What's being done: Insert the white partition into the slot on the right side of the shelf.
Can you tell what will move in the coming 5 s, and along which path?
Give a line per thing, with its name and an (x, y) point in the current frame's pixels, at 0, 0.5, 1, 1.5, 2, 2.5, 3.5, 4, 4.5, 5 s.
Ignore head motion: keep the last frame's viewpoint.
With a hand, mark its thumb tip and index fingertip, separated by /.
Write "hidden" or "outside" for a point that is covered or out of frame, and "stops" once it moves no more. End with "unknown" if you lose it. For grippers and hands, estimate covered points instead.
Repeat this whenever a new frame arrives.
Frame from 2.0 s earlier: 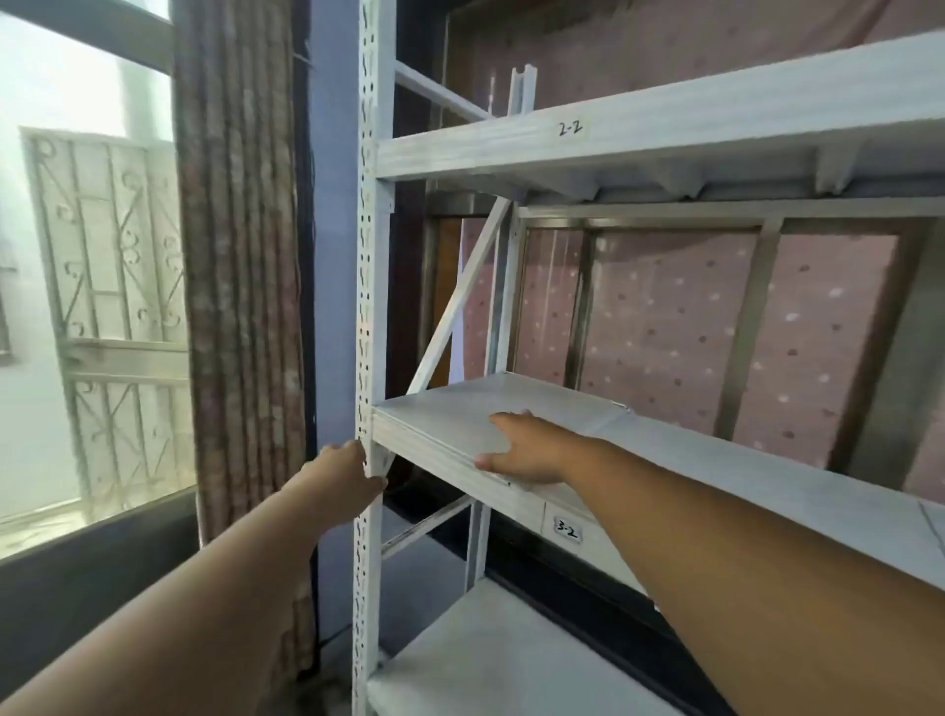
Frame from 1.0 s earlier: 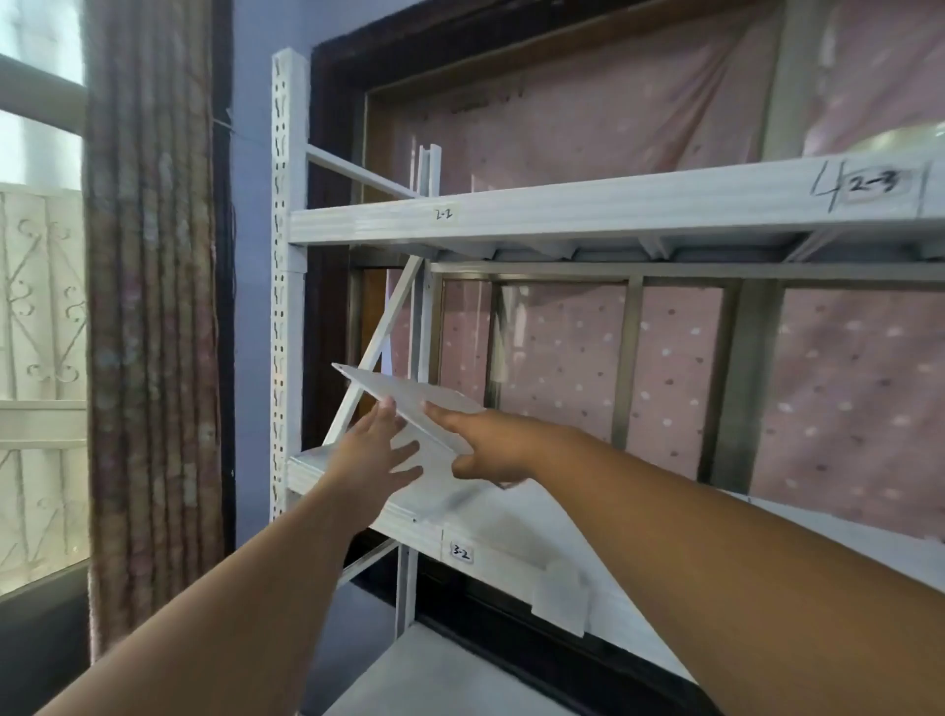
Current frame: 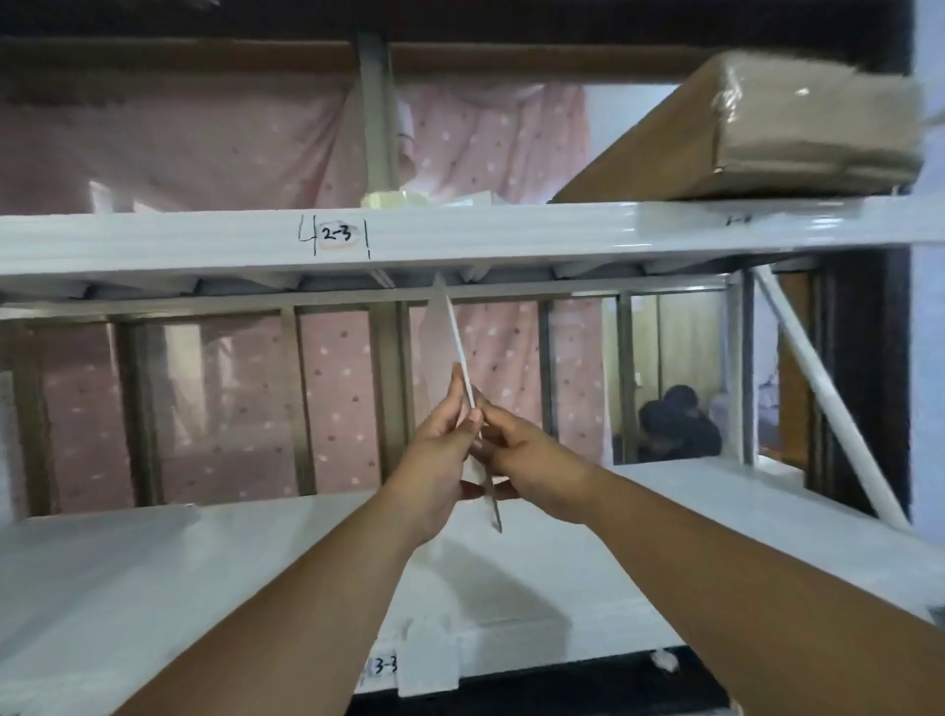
white translucent partition panel: (455, 381) (693, 383) (757, 397) (768, 396) (772, 396) (771, 395) (773, 398) (750, 411) (744, 415) (737, 403)
left hand: (477, 409)/(469, 365) (728, 418)/(692, 367) (803, 462)/(774, 393) (805, 455)/(770, 392) (813, 454)/(777, 390) (817, 457)/(776, 391) (810, 459)/(775, 396) (807, 486)/(783, 424) (811, 497)/(781, 429) (661, 471)/(640, 432)
right hand: (468, 444)/(451, 383) (710, 444)/(692, 400) (780, 471)/(761, 427) (791, 472)/(770, 425) (795, 475)/(771, 429) (798, 474)/(779, 425) (802, 491)/(796, 431) (800, 514)/(775, 457) (808, 527)/(774, 499) (703, 453)/(714, 396)

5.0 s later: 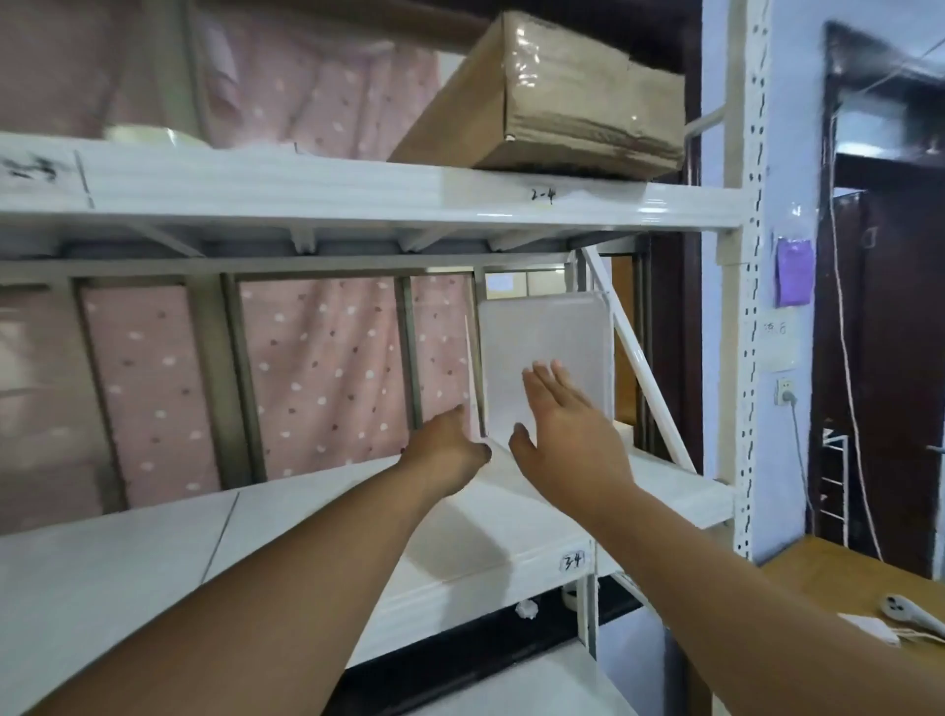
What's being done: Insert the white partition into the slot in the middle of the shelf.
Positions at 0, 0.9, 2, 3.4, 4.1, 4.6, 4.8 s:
white translucent partition panel: hidden outside outside outside (177, 434) (207, 443) (215, 442)
left hand: (486, 443)/(472, 406) outside unknown
right hand: (518, 422)/(529, 367) (195, 524)/(240, 476) outside outside (157, 506)/(113, 466) (184, 516)/(140, 465) (194, 518)/(147, 468)

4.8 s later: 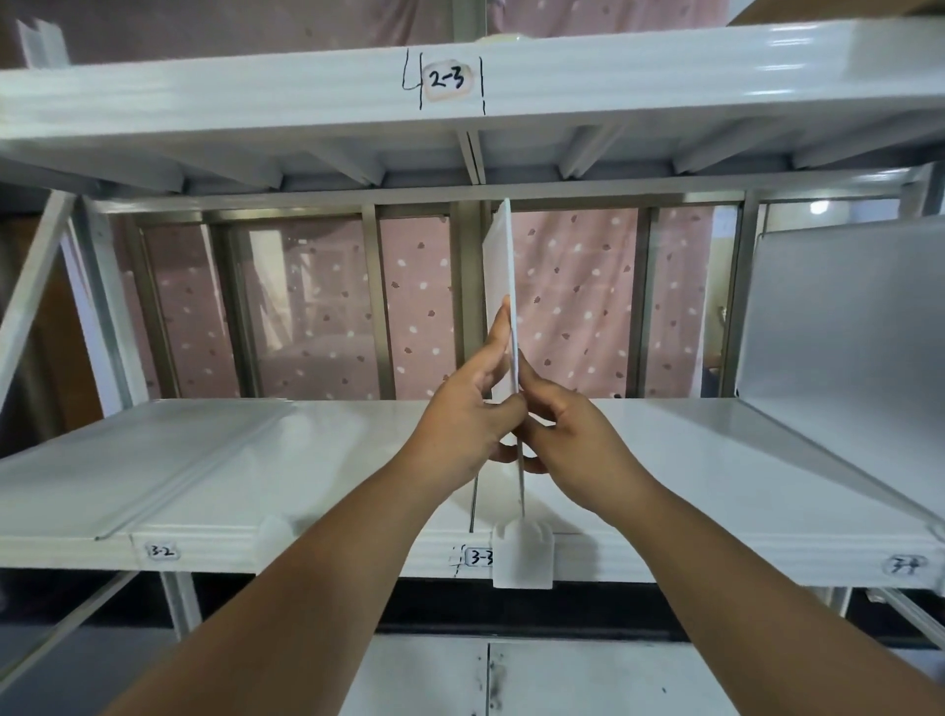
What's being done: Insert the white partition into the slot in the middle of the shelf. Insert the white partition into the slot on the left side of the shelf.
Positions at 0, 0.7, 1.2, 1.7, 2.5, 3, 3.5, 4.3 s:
white translucent partition panel: (125, 461) (125, 461) (125, 461) (125, 461) (125, 461) (112, 461) (220, 351) (294, 342)
left hand: (528, 398)/(511, 295) (525, 436)/(514, 329) (520, 437)/(519, 346) (282, 458)/(256, 414) outside (4, 498)/(4, 513) (189, 392)/(192, 353) (262, 391)/(266, 339)
right hand: (513, 410)/(488, 358) (521, 457)/(513, 374) (526, 456)/(527, 373) (335, 462)/(338, 399) (3, 561)/(64, 504) (63, 532)/(8, 432) (186, 425)/(169, 387) (240, 428)/(256, 367)

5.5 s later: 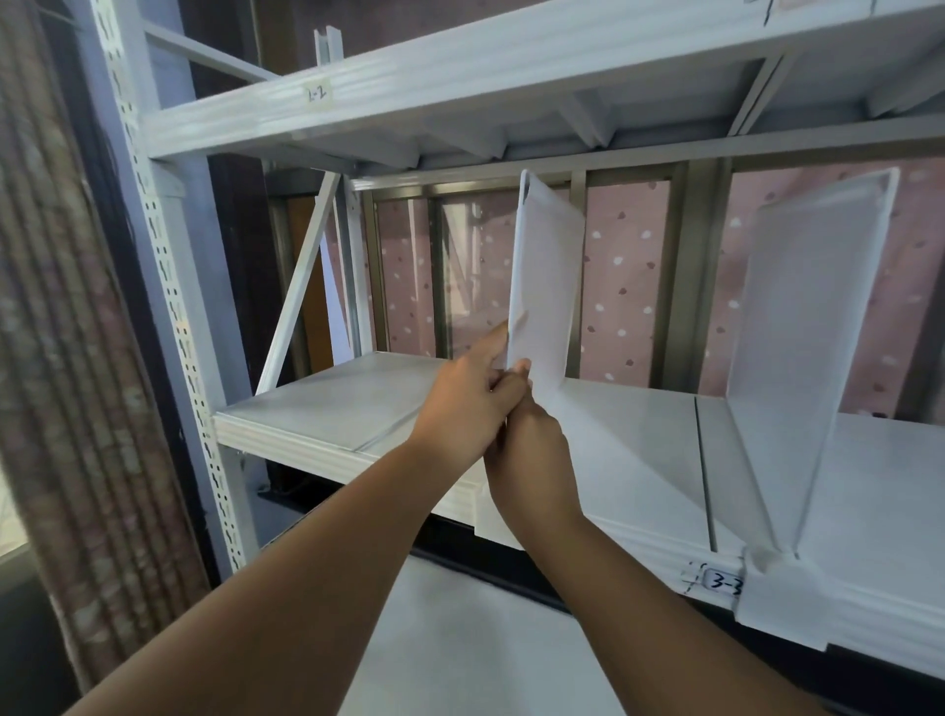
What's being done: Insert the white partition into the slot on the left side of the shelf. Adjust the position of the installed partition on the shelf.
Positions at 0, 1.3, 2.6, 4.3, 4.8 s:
white translucent partition panel: (540, 307) (536, 320) (520, 321) (459, 325) (459, 325)
white plastic slot clip: (492, 515) (492, 515) (477, 506) (400, 481) (400, 481)
left hand: (526, 364)/(535, 309) (517, 387)/(509, 390) (492, 530)/(512, 509) (624, 569)/(747, 593) (656, 544)/(790, 598)
right hand: (501, 412)/(495, 396) (495, 434)/(491, 425) (492, 500)/(530, 500) (819, 642)/(792, 577) (828, 606)/(805, 513)

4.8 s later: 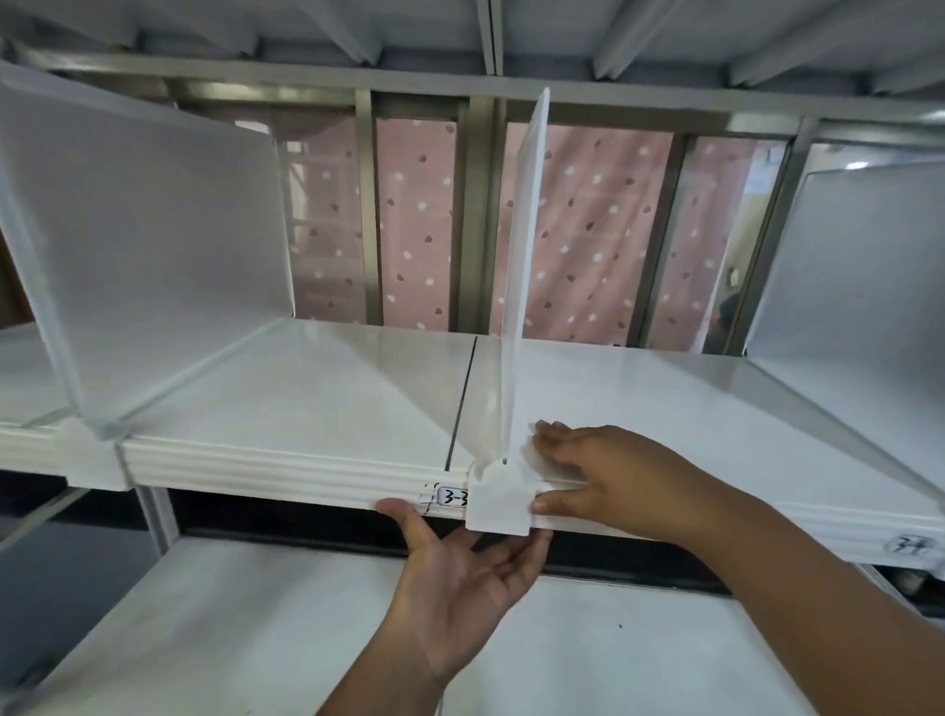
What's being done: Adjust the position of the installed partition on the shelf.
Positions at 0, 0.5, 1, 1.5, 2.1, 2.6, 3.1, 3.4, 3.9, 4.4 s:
white translucent partition panel: (859, 307) (859, 307) (859, 307) (859, 307) (859, 307) (859, 307) (859, 307) outside outside outside
white translucent partition panel: (521, 278) (509, 274) (463, 272) (463, 276) (449, 279) stops
white plastic slot clip: (499, 499) (484, 498) (440, 493) (440, 491) (428, 493) stops
white plastic slot clip: hidden hidden hidden hidden outside outside outside outside (943, 547) (940, 547)
left hand: (396, 474)/(516, 498) (408, 482)/(490, 483) (398, 491)/(459, 494) (404, 493)/(472, 509) (718, 523)/(751, 570) (927, 506)/outside outside outside outside/(937, 517) outside/(934, 524)
right hand: (530, 498)/(527, 425) (513, 503)/(540, 450) (467, 498)/(538, 474) (495, 500)/(531, 445) (793, 500)/(766, 488) outside outside outside outside outside

